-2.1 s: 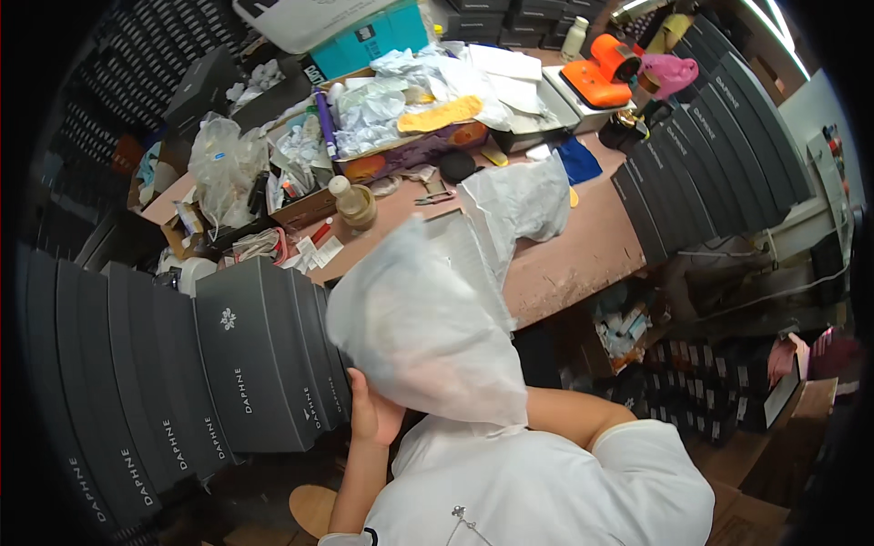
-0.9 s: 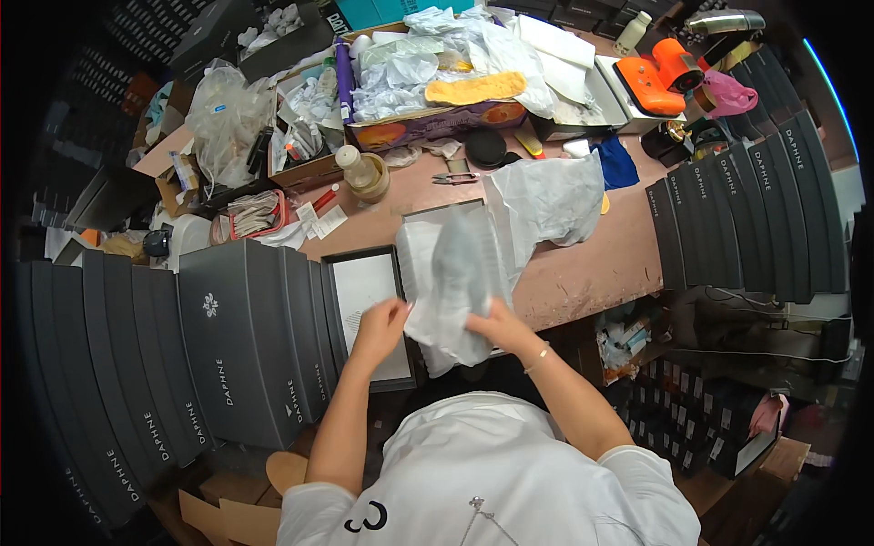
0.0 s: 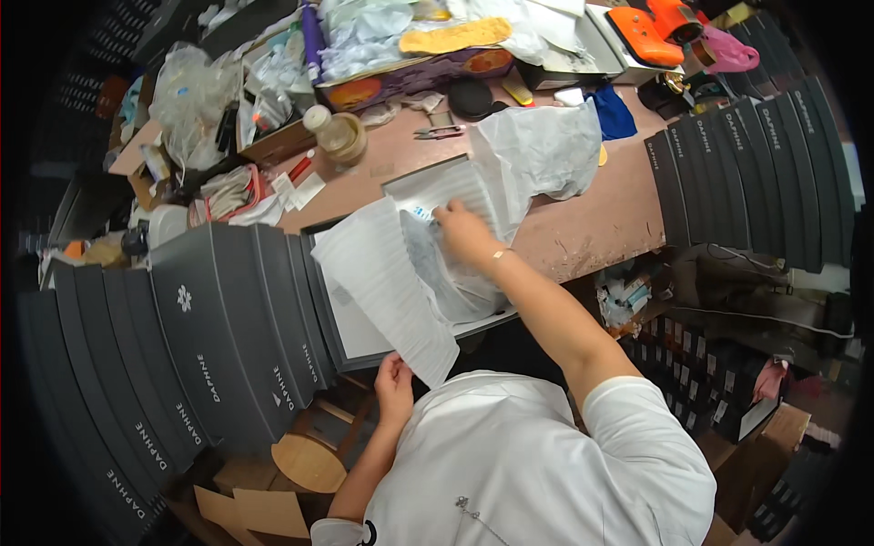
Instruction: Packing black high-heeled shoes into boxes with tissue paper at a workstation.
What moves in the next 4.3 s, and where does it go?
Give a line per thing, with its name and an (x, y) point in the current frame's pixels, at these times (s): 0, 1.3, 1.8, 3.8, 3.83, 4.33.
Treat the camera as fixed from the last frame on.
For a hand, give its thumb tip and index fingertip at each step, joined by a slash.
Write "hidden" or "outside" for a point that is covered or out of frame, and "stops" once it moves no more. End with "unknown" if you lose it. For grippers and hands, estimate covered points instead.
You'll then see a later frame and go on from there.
shoe in white dust bag: (544, 150) (453, 250) (446, 222) hidden hidden hidden
grey Daphne shoebox lid: (348, 307) (348, 307) (348, 307) (348, 307) (348, 307) (359, 275)
white ribbed packing sheet: (386, 287) (503, 214) (503, 214) (435, 236) (435, 238) (428, 225)
left hand: (406, 358)/(404, 349) (425, 269)/(421, 227) (433, 243)/(429, 226) (440, 300)/(426, 289) (441, 306)/(428, 291) (388, 340)/(382, 335)
right hand: (442, 233)/(440, 224) (554, 309)/(532, 280) (458, 311)/(459, 254) (395, 239)/(395, 229) (394, 240)/(394, 229) (404, 292)/(400, 263)

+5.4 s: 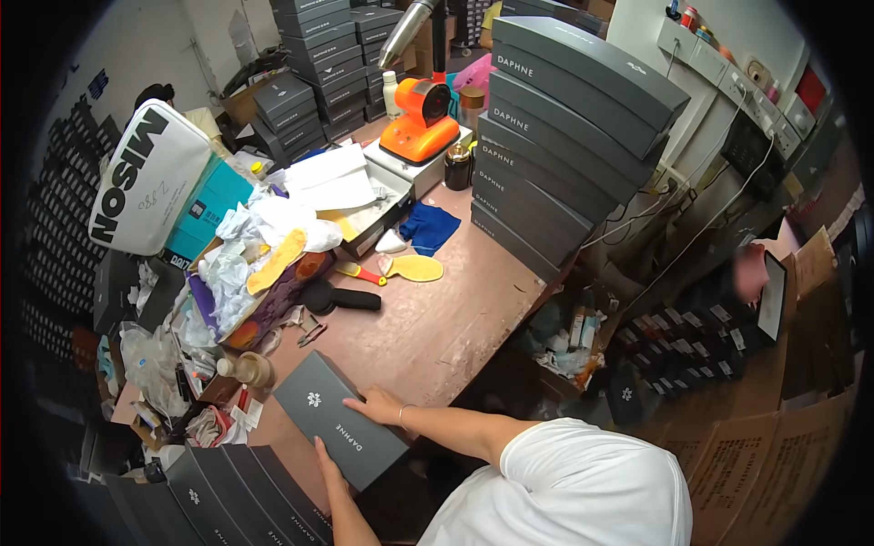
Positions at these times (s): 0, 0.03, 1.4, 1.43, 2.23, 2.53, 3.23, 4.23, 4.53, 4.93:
grey shoebox base: (352, 423) (353, 424) (473, 297) (473, 297) hidden hidden hidden hidden hidden hidden
grey shoebox base: (239, 494) (239, 494) (239, 494) (239, 494) (344, 409) (360, 407) stops
grey Daphne shoebox lid: (205, 508) (205, 508) (205, 508) (205, 508) (336, 410) (313, 471) stops
white ribbed packing sheet: hidden hidden hidden hidden hidden (360, 407) (328, 442) (306, 426) stops
black high-heeled shoe: hidden hidden hidden hidden hidden hidden (373, 397) (335, 460) (337, 415) (315, 384)
white dust bag: hidden hidden hidden hidden hidden hidden (378, 393) (344, 491) (289, 449) (282, 444)
left hand: (314, 438)/(328, 436) (316, 438)/(332, 435) outside outside (333, 455)/(326, 447) (317, 472)/(297, 462) (347, 442)/(331, 435) (293, 458)/(317, 454) (234, 483)/(243, 464) (241, 495)/(266, 474)
right hand: (342, 401)/(357, 393) (346, 403)/(359, 390) (371, 438)/(356, 416) (349, 470)/(328, 445) (373, 424)/(378, 414) (398, 420)/(378, 389) (392, 434)/(385, 418) (360, 447)/(328, 424) (376, 398)/(379, 397) (350, 362)/(355, 358)

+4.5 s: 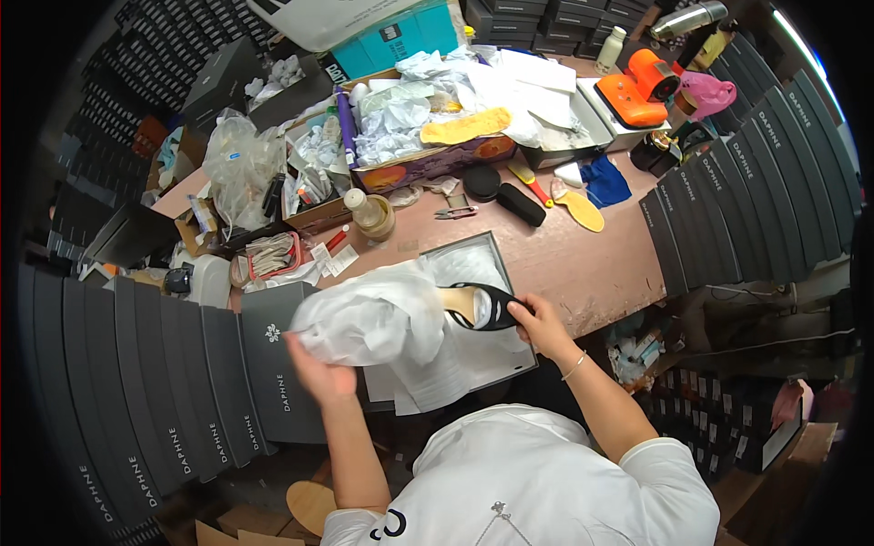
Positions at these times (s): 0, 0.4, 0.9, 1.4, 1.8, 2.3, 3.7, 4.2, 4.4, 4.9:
black high-heeled shoe: (451, 307) (455, 267) (491, 278) (429, 369) (435, 378) (455, 388) (423, 377) (427, 372) (430, 378) (492, 342)
white dust bag: (369, 319) (410, 323) (364, 328) (359, 318) stops
white toe insert: hidden hidden hidden hidden hidden hidden (457, 333) (533, 243) stops
crumpled tissue wad: (481, 306) (498, 291) (521, 272) hidden hidden hidden (456, 309) stops
left hand: (287, 337)/(309, 317) (346, 378)/(383, 355) (350, 303)/(367, 296) (390, 347)/(435, 342) (392, 366)/(435, 359) (411, 366)/(458, 367) (389, 371)/(431, 359) (379, 361)/(416, 346) (388, 326)/(410, 331) (485, 295)/(492, 294)
right hand: (507, 310)/(505, 311) (512, 264)/(512, 262) (557, 249)/(548, 261) (433, 353)/(419, 337) (435, 364)/(422, 347) (450, 368)/(436, 341) (468, 350)/(466, 341) (389, 366)/(412, 366) (382, 389)/(409, 378) (498, 375)/(492, 348)

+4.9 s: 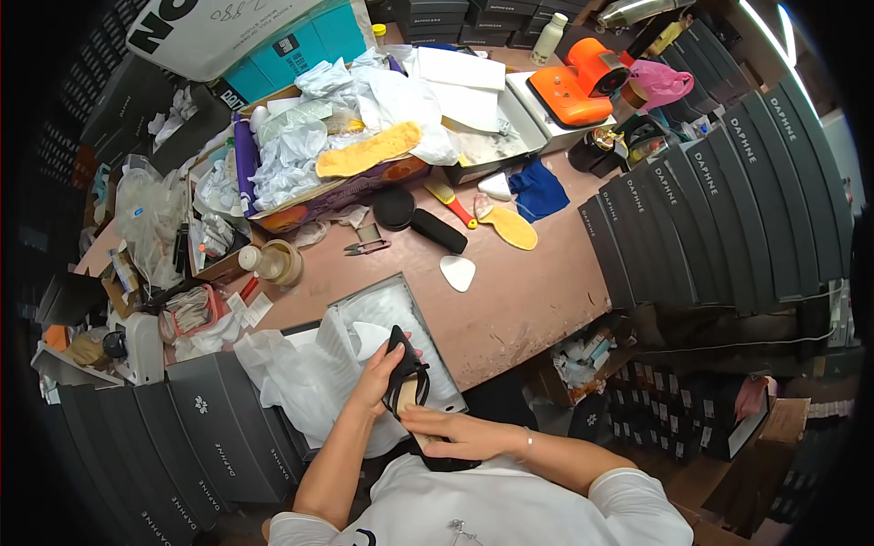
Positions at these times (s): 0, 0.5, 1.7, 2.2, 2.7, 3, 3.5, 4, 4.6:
black high-heeled shoe: (414, 396) (390, 384) (415, 408) (370, 402) (352, 418) (347, 423) (331, 422) (326, 426) (349, 423)
white toe insert: (457, 273) (457, 273) (454, 271) (364, 404) (343, 401) (332, 402) hidden hidden hidden
white toe insert: (369, 339) (369, 339) (369, 339) (369, 339) (359, 372) (353, 393) (322, 404) (312, 395) (339, 403)
crumpled tissue wad: (376, 356) (376, 356) (376, 356) (376, 356) (376, 356) (376, 356) (376, 356) (355, 402) (344, 420)
left hand: (401, 346)/(412, 339) (348, 367)/(394, 360) (377, 399)/(416, 381) (331, 411)/(363, 385) (344, 418)/(349, 410) (322, 414)/(353, 408) (319, 421)/(335, 415) (302, 416)/(326, 409) (329, 416)/(359, 416)
right hand: (421, 434)/(414, 401) (450, 347)/(438, 321) (464, 286)/(466, 265) (381, 414)/(387, 408) (383, 337)/(361, 328) (373, 391)/(364, 382) (391, 368)/(371, 327) (368, 404)/(357, 388) (357, 422)/(355, 407)

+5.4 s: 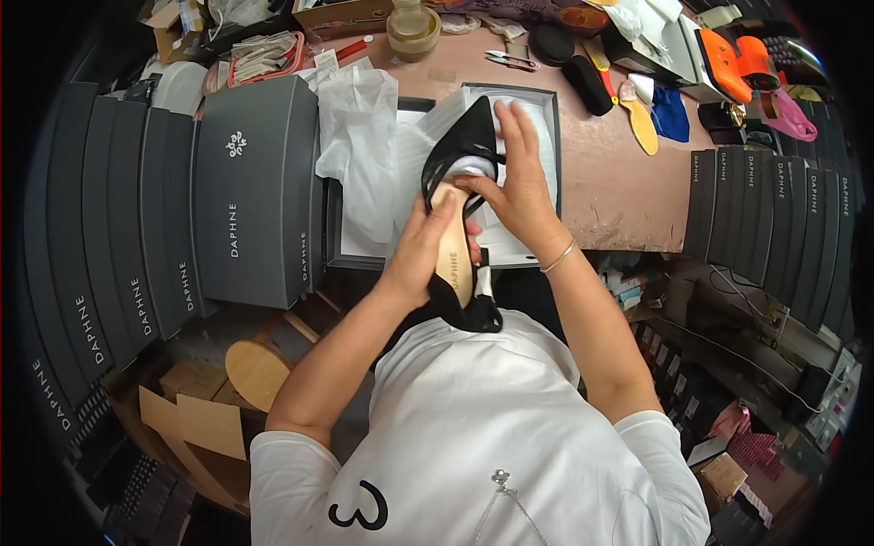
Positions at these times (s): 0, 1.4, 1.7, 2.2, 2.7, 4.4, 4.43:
black high-heeled shoe: (459, 212) (381, 190) stops
black high-heeled shoe: hidden (516, 189) (517, 172) (579, 144) (548, 208) (444, 220) (445, 222)
white dust bag: hidden (507, 158) (504, 149) (468, 47) (553, 148) stops
crumpled tissue wad: hidden hidden hidden hidden (595, 199) (445, 194) (446, 199)
left hand: (454, 196)/(456, 193) (496, 168)/(510, 170) (484, 151)/(488, 138) (322, 14)/outside (488, 107)/(514, 141) (413, 196)/(434, 193) (413, 198)/(432, 196)
right hand: (463, 175)/(486, 116) (542, 146)/(545, 123) (530, 227)/(531, 188) (594, 181)/(611, 141) (613, 227)/(587, 168) (446, 204)/(454, 186) (448, 206)/(455, 191)

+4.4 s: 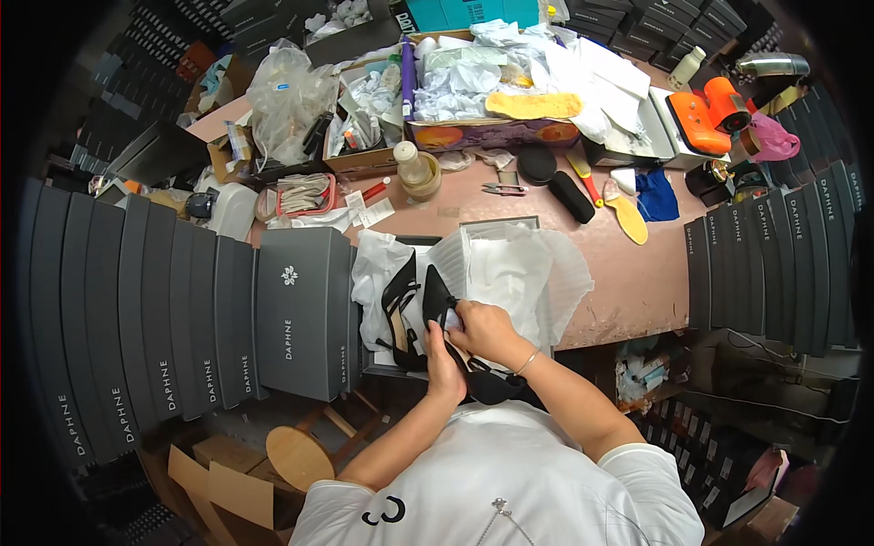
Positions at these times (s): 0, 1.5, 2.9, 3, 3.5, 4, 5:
black high-heeled shoe: (453, 339) (443, 341) (439, 371) (450, 367) (443, 340) (462, 340) (500, 410)
white toe insert: hidden (486, 262) (486, 262) (486, 262) (458, 316) (476, 333) (501, 405)
white toe insert: hidden (487, 248) (487, 248) (499, 258) (564, 307) (626, 358) (566, 341)
left hand: (425, 321)/(443, 317) (407, 326)/(439, 312) (397, 315)/(419, 301) (405, 325)/(445, 315) (403, 320)/(443, 311) (457, 325)/(475, 330) (509, 403)/(505, 411)
right hand: (455, 326)/(461, 312) (409, 325)/(430, 326) (480, 337)/(471, 332) (497, 285)/(492, 274) (464, 345)/(468, 341) (492, 363)/(492, 354) (536, 391)/(535, 383)

